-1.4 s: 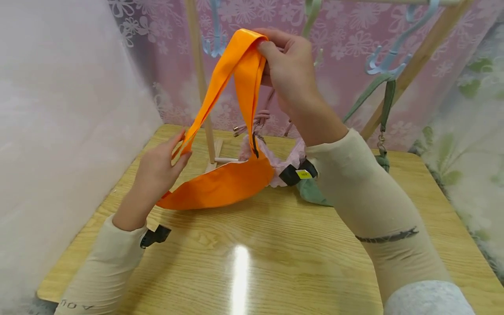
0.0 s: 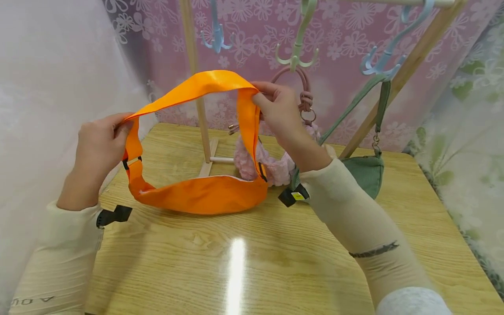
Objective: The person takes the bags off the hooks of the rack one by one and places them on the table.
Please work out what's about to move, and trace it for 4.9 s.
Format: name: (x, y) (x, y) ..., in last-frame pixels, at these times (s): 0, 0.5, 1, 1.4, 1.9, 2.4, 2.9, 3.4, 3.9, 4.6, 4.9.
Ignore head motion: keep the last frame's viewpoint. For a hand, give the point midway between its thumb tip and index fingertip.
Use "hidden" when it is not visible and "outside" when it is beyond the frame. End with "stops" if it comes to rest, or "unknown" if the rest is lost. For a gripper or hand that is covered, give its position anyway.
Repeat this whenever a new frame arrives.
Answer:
orange waist bag: (205, 196) (191, 198) (189, 204) (189, 204) (187, 205) (189, 208) (188, 208) (189, 210) stops
left hand: (139, 120) (118, 105) (126, 122) (134, 138) (142, 150) (145, 159) (149, 162) (156, 169) (161, 172) (167, 171) (167, 170)
right hand: (255, 90) (238, 107) (230, 124) (230, 135) (228, 145) (226, 156) (228, 163) (228, 168) (224, 171) stops

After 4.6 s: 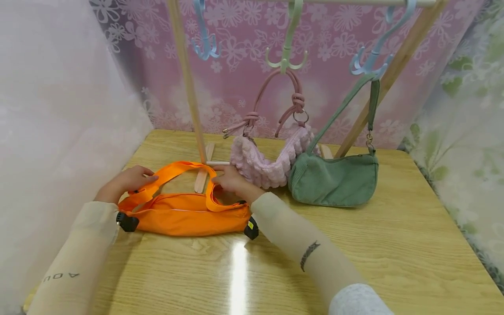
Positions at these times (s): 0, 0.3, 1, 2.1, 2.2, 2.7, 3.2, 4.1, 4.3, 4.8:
left hand: (163, 177) (163, 176) (166, 172) (191, 146) (192, 141) (207, 121) (225, 96) (258, 62) (265, 51) (287, 15)
right hand: (217, 173) (216, 174) (218, 173) (231, 152) (235, 149) (250, 138) (274, 119) (299, 95) (303, 90) (304, 85)

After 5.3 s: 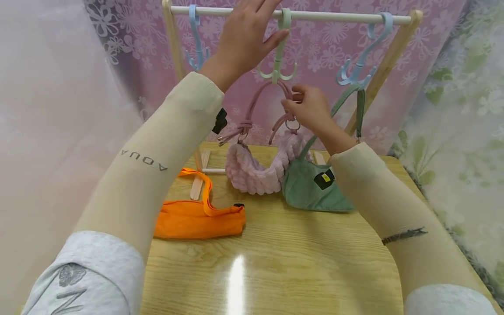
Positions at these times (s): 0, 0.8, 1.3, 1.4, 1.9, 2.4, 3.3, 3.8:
pink quilted handbag: (260, 179) (260, 179) (260, 177) (261, 177) (263, 175) (265, 170) stops
left hand: (293, 10) (295, 22) (294, 24) (295, 24) (292, 23) stops
right hand: (291, 94) (288, 102) (291, 98) (291, 97) (291, 90) (296, 80) (301, 77) (304, 72)

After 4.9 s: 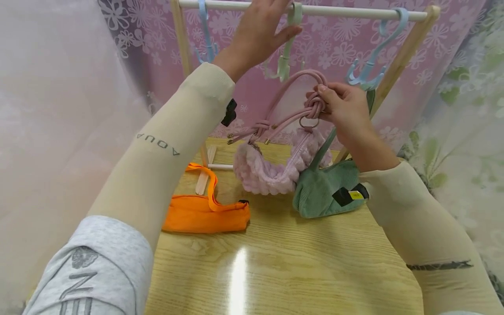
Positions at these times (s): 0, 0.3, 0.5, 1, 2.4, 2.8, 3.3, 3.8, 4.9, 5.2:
pink quilted handbag: (276, 179) (275, 179) (275, 180) (276, 182) (276, 187) (272, 193) (269, 205) (267, 214) (266, 239) (263, 239)
left hand: (307, 8) (301, 31) (288, 58) (278, 124) (264, 129) (260, 129) (254, 138) (250, 155) (246, 173) (243, 166)
right hand: (319, 89) (323, 91) (325, 91) (326, 89) (337, 96) (339, 99) (331, 117) (328, 130) (316, 163) (301, 162)

